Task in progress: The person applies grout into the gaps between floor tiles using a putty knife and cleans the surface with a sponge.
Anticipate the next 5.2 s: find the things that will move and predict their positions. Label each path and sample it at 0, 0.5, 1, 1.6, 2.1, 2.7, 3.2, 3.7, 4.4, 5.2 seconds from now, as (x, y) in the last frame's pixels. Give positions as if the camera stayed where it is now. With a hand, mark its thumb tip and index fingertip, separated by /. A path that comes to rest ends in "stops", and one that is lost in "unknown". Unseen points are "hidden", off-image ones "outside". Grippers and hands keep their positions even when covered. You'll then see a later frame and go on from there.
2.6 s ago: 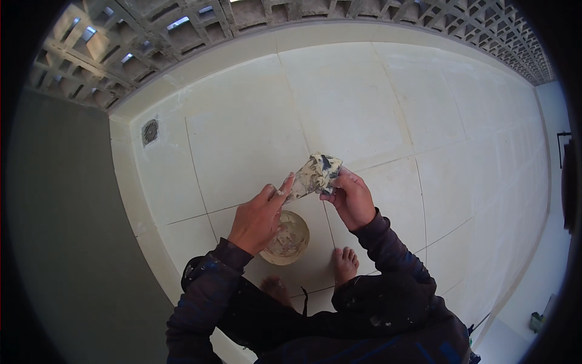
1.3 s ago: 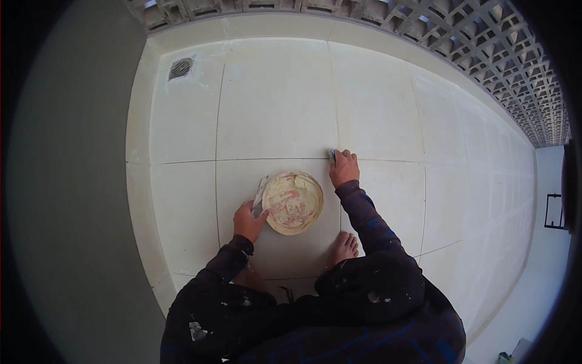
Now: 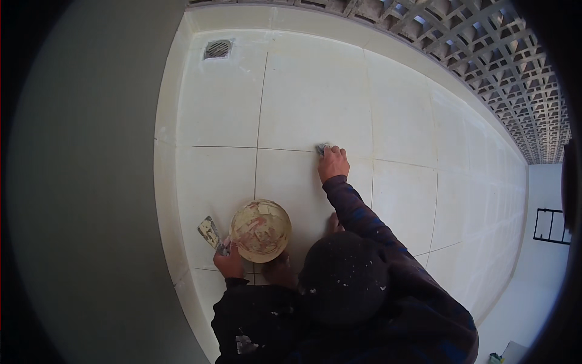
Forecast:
metal putty knife: (212, 235) (212, 236) (216, 238) (212, 241) (214, 242) (213, 260) (204, 255) (206, 254) (181, 166) (181, 162)
small rubber grout spreader: (321, 149) (236, 138) (314, 153) (270, 164) (241, 167) (266, 63) (273, 112) (264, 74) (262, 132) (261, 149)
left hand: (233, 242)/(229, 241) (232, 241)/(227, 242) (236, 248)/(231, 248) (225, 253)/(223, 250) (227, 254)/(224, 248) (225, 270)/(227, 271) (218, 263)/(213, 256) (221, 263)/(219, 258) (220, 183)/(202, 163) (240, 179)/(209, 161)
right hand: (324, 158)/(325, 150) (245, 142)/(245, 137) (318, 160)/(319, 159) (273, 165)/(275, 161) (252, 171)/(249, 165) (274, 62)/(271, 58) (283, 110)/(275, 105) (270, 78)/(268, 75) (276, 136)/(261, 131) (273, 162)/(258, 142)

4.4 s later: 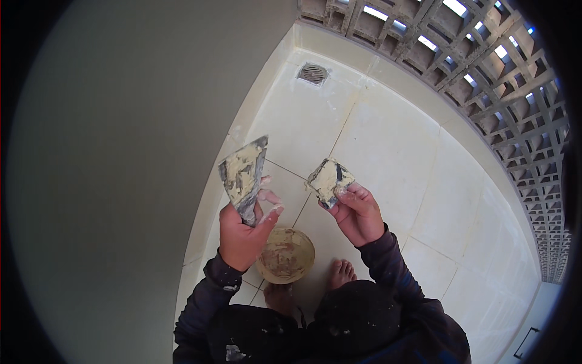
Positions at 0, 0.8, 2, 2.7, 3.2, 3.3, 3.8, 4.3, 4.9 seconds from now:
metal putty knife: (244, 179) (250, 188) (247, 185) (271, 176) (207, 216) (210, 238) (202, 268) (226, 259) (233, 220)
small rubber grout spreader: (330, 182) (326, 209) (325, 205) (315, 211) (358, 129) (360, 109) (329, 156) (327, 206) (301, 229)
left hand: (273, 212)/(265, 186) (296, 226)/(276, 198) (295, 218)/(277, 207) (294, 210)/(276, 197) (232, 235)/(222, 230) (232, 251)/(224, 247) (230, 278)/(217, 276) (237, 271)/(238, 269) (275, 249)/(260, 236)
right hand: (342, 192)/(330, 179) (332, 226)/(326, 201) (329, 223)/(326, 199) (319, 227)/(313, 208) (358, 136)/(357, 127) (366, 115)/(364, 108) (332, 165)/(331, 157) (338, 210)/(327, 201) (313, 236)/(300, 225)

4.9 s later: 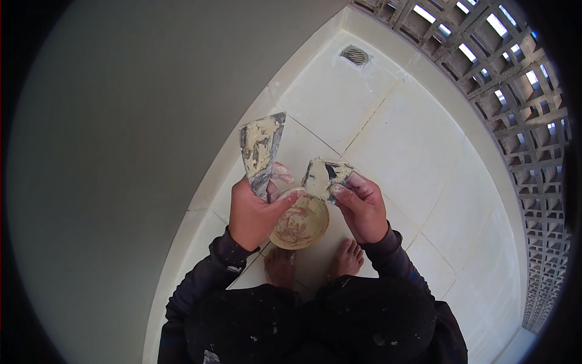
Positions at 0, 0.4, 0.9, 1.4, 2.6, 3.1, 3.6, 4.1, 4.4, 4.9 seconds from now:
round grout bowl: (300, 220) (300, 220) (300, 220) (300, 220) (300, 218) (303, 216) (285, 220) (277, 230) stops
metal putty knife: (260, 155) (268, 151) (257, 193) (290, 221) (258, 210) (264, 208) (248, 216) (239, 230) stops
small rubber grout spreader: (327, 179) (322, 179) (325, 195) (310, 195) (315, 211) (303, 232) (403, 114) (387, 94) (365, 130) (406, 79)
left hand: (296, 195)/(284, 178) (301, 186)/(285, 171) (257, 210)/(259, 212) (284, 234)/(295, 246) (267, 226)/(260, 222) (268, 226)/(261, 221) (257, 229)/(249, 222) (251, 238)/(242, 232) stops
right hand: (339, 190)/(328, 176) (329, 193)/(321, 179) (333, 200)/(325, 193) (320, 205)/(311, 198) (321, 226)/(322, 223) (310, 237)/(303, 230) (403, 119)/(404, 112) (393, 99)/(390, 91) (372, 138)/(370, 131) (410, 84)/(408, 79)

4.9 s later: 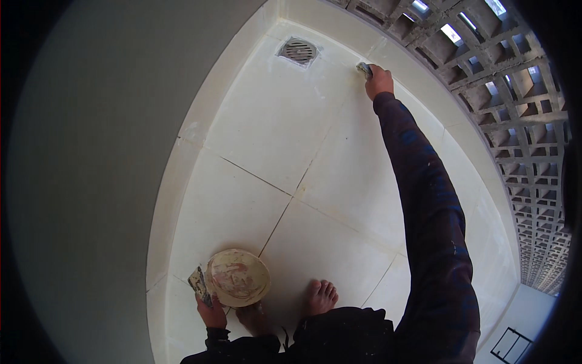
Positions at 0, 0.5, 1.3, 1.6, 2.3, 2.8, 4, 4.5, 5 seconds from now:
round grout bowl: (237, 278) (238, 276) (236, 271) (234, 268) (233, 269) (230, 271) (225, 276) (227, 275) (230, 272)
small rubber grout spreader: (365, 70) (310, 149) (284, 208) (265, 160) (292, 170) (242, 143) (314, 187) (308, 192) (310, 184)
left hand: (214, 294)/(205, 288) (212, 293)/(204, 287) (214, 291)/(210, 289) (216, 290)/(214, 291) (218, 295)/(215, 296) (217, 297)/(212, 298) (214, 299)/(210, 300) (214, 296)/(211, 299) (222, 291)/(222, 294)
right hand: (370, 76)/(367, 69) (321, 157)/(317, 148) (296, 215)/(289, 205) (275, 162)/(264, 153) (307, 166)/(291, 167) (253, 139)/(241, 136) (326, 195)/(316, 184) (322, 196)/(313, 187) (318, 193)/(316, 184)

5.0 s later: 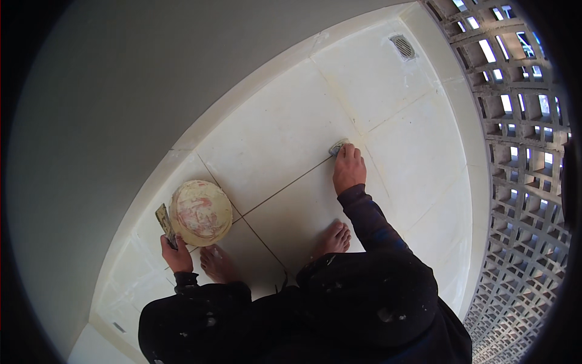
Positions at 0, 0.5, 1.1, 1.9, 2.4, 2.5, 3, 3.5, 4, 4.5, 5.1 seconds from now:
round grout bowl: (201, 213) (190, 215) (189, 217) (187, 216) (178, 222) stops
metal putty knife: (166, 224) (160, 224) (158, 224) (160, 224) (159, 231) (187, 229) (250, 204) (251, 204) (242, 206) (237, 203) (246, 198)
small rubber grout spreader: (337, 148) (356, 147) (263, 202) (256, 197) (343, 167) (335, 162) (273, 166) (278, 164) (262, 178) (257, 173) (271, 200)
left hand: (178, 235)/(176, 239) (172, 234)/(169, 237) (170, 233)/(169, 238) (172, 233)/(171, 239) (165, 244)/(165, 240) (189, 247)/(195, 243) (241, 225)/(254, 232) (242, 225)/(256, 233) (234, 224)/(247, 232) (229, 222)/(243, 230) (231, 221)/(233, 196)
right hand: (342, 161)/(344, 152) (359, 157)/(356, 145) (276, 209)/(270, 200) (265, 208)/(264, 202) (356, 174)/(348, 167) (349, 173)/(337, 162) (290, 186)/(278, 176) (293, 185)/(283, 178) (280, 192)/(267, 181) (281, 185)/(266, 178) (285, 193)/(268, 190)

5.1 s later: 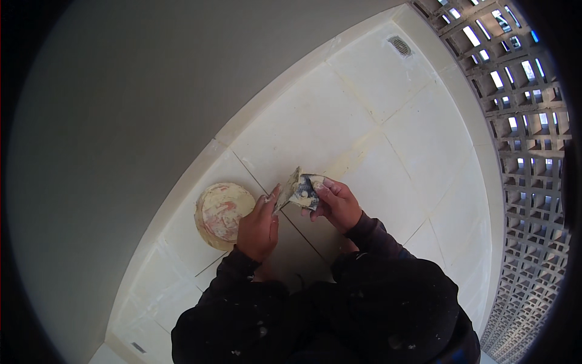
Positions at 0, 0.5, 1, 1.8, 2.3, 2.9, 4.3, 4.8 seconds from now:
metal putty knife: (286, 191) (267, 209) (253, 202) (215, 219) (186, 240) (191, 238) (209, 254) (210, 255)
small rubber grout spreader: (307, 191) (366, 164) (351, 163) (296, 206) (323, 171) (288, 214) (267, 111) (286, 128)
left hand: (274, 212)/(275, 189) (253, 233)/(254, 207) (244, 230)/(239, 205) (220, 241)/(212, 221) (200, 247)/(186, 242) (205, 245)/(205, 245) (223, 251)/(229, 252) (222, 251)/(227, 251)
right hand: (319, 183)/(304, 183) (371, 170)/(364, 165) (359, 174)/(357, 162) (303, 214)/(297, 202) (330, 181)/(326, 165) (300, 217)/(289, 205) (276, 109)/(267, 107) (296, 129)/(286, 124)

